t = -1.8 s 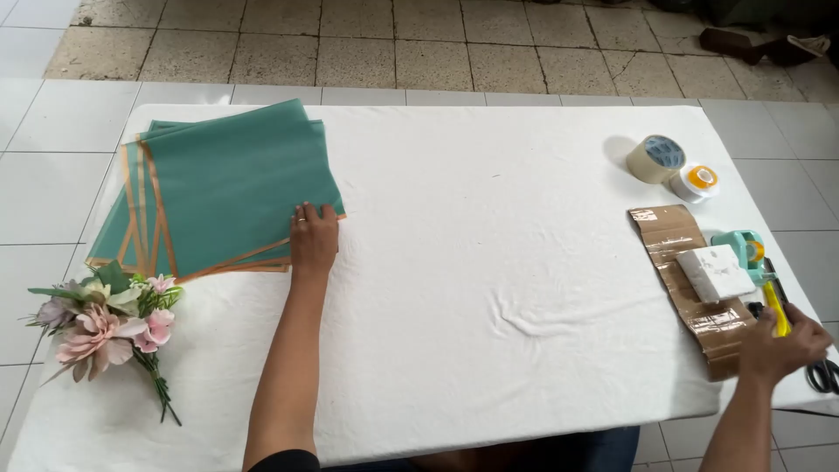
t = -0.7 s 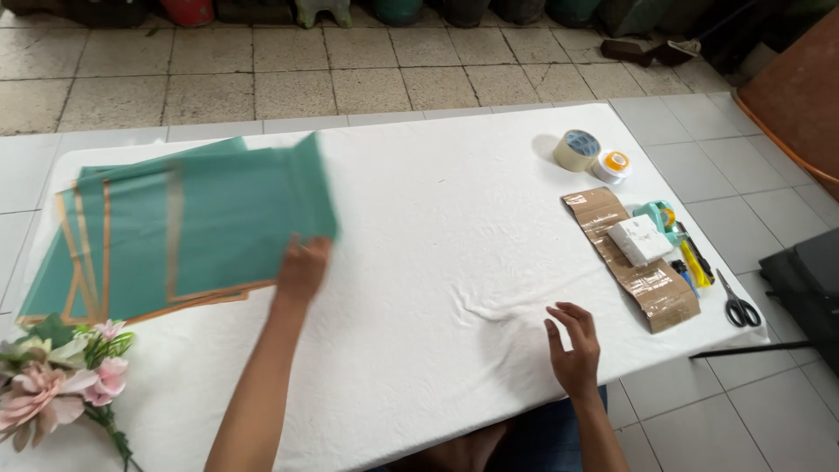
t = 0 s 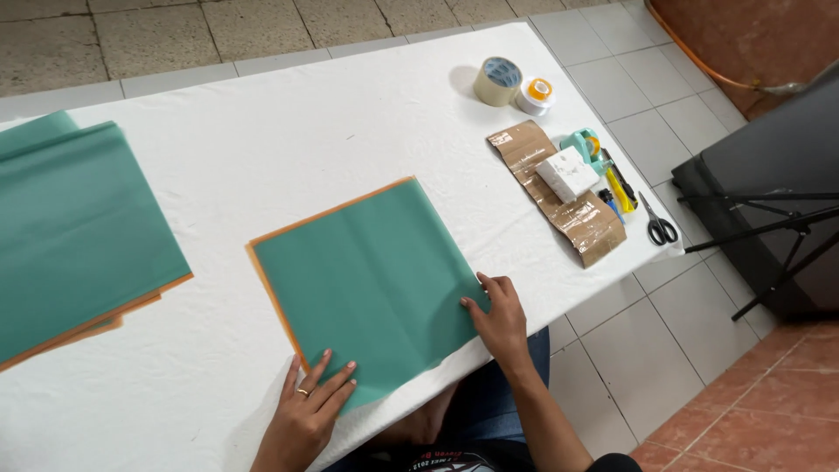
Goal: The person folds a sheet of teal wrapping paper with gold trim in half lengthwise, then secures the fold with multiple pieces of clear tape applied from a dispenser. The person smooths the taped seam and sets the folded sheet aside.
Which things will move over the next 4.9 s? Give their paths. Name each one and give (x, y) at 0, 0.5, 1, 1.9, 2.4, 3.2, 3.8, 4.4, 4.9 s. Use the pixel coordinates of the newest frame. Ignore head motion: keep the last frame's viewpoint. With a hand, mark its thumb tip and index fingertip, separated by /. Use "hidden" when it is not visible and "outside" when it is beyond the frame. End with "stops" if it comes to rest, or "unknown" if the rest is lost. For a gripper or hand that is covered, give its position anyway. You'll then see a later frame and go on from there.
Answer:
left hand: (334, 395)/(355, 382) (295, 387)/(306, 366) (312, 375)/(308, 371) (389, 333)/(386, 321) (394, 325)/(392, 311) (340, 342)/(342, 334) (344, 335)/(347, 328) (396, 299)/(392, 295) (408, 342)/(382, 277)
right hand: (465, 300)/(479, 273) (455, 302)/(478, 278) (453, 301)/(479, 283) (419, 326)/(406, 321) (437, 327)/(426, 320) (449, 304)/(450, 290) (425, 334)/(394, 307) (399, 380)/(395, 311) (401, 310)/(397, 286)

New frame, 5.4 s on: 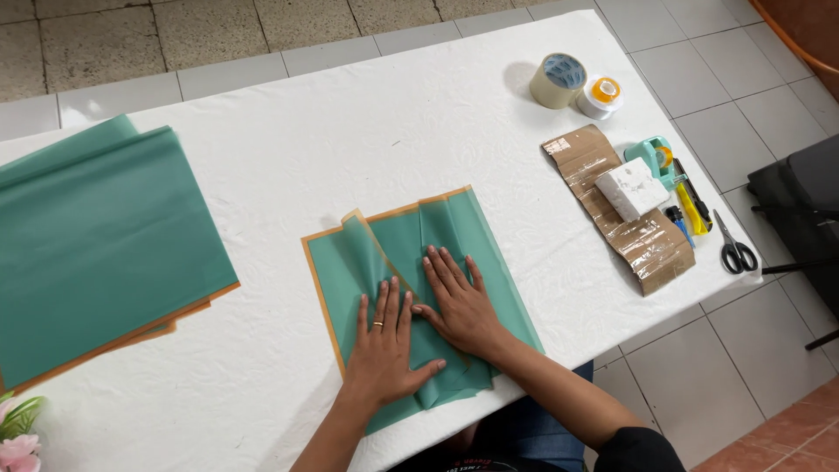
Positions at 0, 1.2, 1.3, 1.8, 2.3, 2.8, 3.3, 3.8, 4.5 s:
left hand: (447, 361)/(409, 292) (426, 315)/(381, 248) (425, 303)/(377, 245) (414, 286)/(374, 242) (424, 296)/(379, 243) (439, 318)/(421, 267) (444, 325)/(420, 267) (450, 331)/(426, 269) (452, 338)/(433, 273)
right hand: (414, 306)/(424, 258) (421, 288)/(439, 254) (422, 287)/(437, 258) (418, 307)/(428, 309) (425, 303)/(436, 306) (437, 276)/(431, 257) (426, 254)/(433, 222) (431, 202)/(435, 196) (430, 207)/(431, 182)

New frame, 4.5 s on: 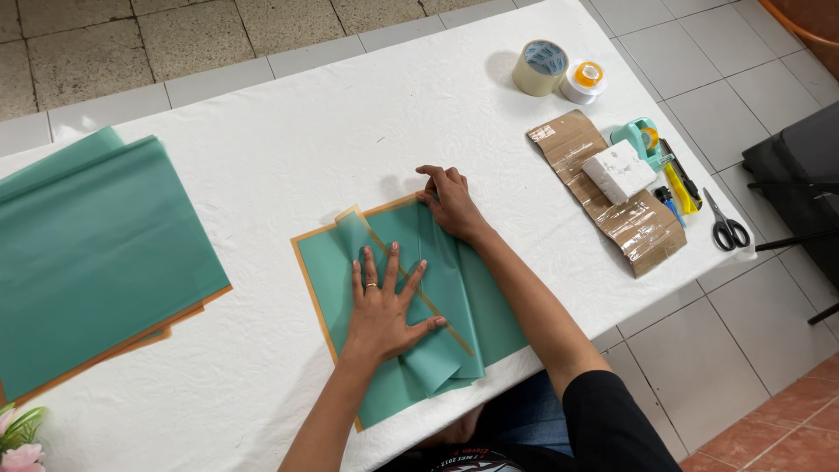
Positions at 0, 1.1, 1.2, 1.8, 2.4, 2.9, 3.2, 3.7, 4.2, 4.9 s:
roll of clear packing tape: (540, 67) (540, 67) (540, 67) (540, 67) (540, 67) (540, 67) (540, 67) (540, 67) (543, 64) (507, 78)
left hand: (446, 325)/(424, 261) (417, 296)/(418, 256) (408, 271)/(395, 231) (393, 270)/(374, 227) (433, 420)/(413, 363) (429, 331)/(437, 309) (463, 343)/(445, 288) (462, 346)/(453, 295) (463, 345)/(455, 293) (463, 338)/(452, 286)
right hand: (420, 197)/(419, 172) (404, 337)/(419, 282) (402, 338)/(412, 283) (406, 333)/(405, 288) (419, 326)/(409, 290) (423, 327)/(424, 286) (439, 323)/(435, 282) (437, 225)/(438, 192) (522, 97)/(535, 66) (612, 134)/(639, 128)

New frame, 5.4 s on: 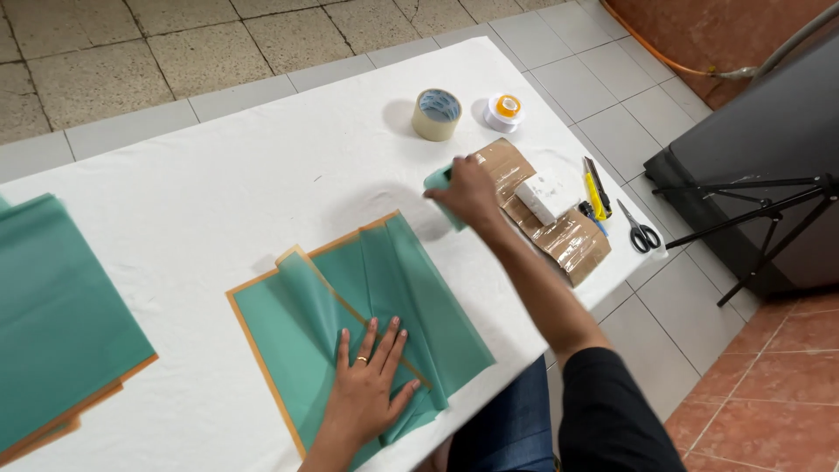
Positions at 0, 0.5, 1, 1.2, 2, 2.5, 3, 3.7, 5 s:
teal wrapping paper sheet with gold trim: (358, 332) (358, 339) (362, 344) stops
mint green tape dispenser: (446, 191) (443, 227) stops
left hand: (419, 382)/(405, 331) (417, 386)/(405, 337) (420, 390)/(406, 339) (419, 390)/(406, 340) (419, 393)/(405, 342) (421, 393)/(407, 343) (420, 390)/(404, 344) stops
right hand: (424, 196)/(453, 176) (463, 221)/(468, 228) (454, 231)/(456, 230) (456, 228)/(456, 230) (472, 237)/(473, 244) (458, 249)/(460, 248) (395, 301)/(387, 304) (378, 319)/(317, 324) (366, 306)/(324, 300)

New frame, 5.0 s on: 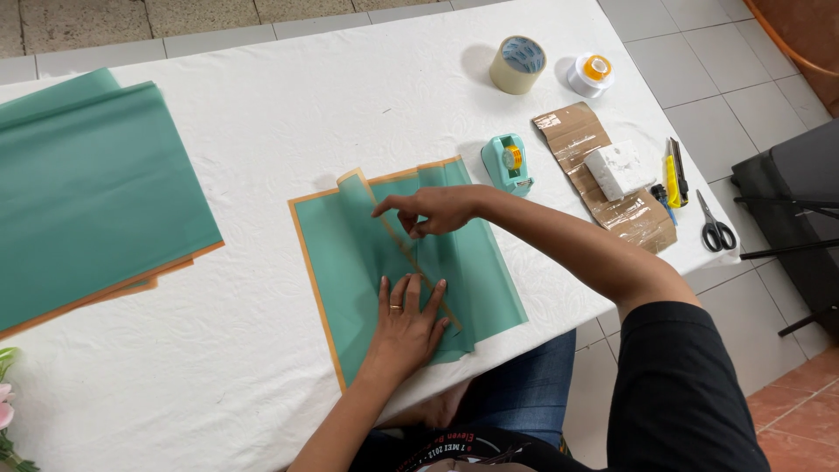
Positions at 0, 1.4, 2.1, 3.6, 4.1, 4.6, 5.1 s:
left hand: (446, 318)/(443, 284) (446, 309)/(430, 280) (432, 304)/(431, 295) stops
right hand: (414, 233)/(377, 219) (437, 264)/(421, 254) (436, 265)/(428, 258) (417, 257)/(414, 249) (414, 254)/(411, 248) (412, 254)/(407, 250) (412, 260)/(410, 254)

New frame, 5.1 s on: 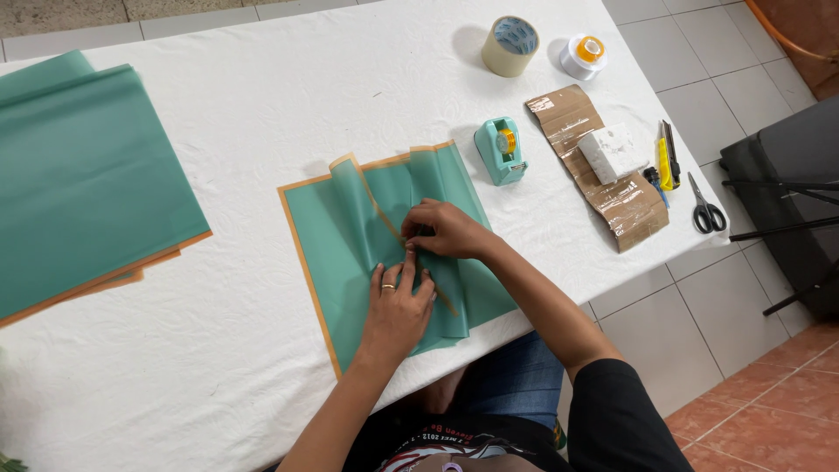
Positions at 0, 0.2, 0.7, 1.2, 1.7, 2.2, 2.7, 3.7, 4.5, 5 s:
right hand: (408, 245)/(406, 239) (405, 244)/(405, 237) (401, 228)/(404, 192) (513, 151)/(515, 160) (520, 173)/(517, 174) (497, 200)/(495, 199) (419, 238)/(398, 187) (412, 234)/(392, 176) (436, 214)/(443, 148) (512, 157)/(513, 157)

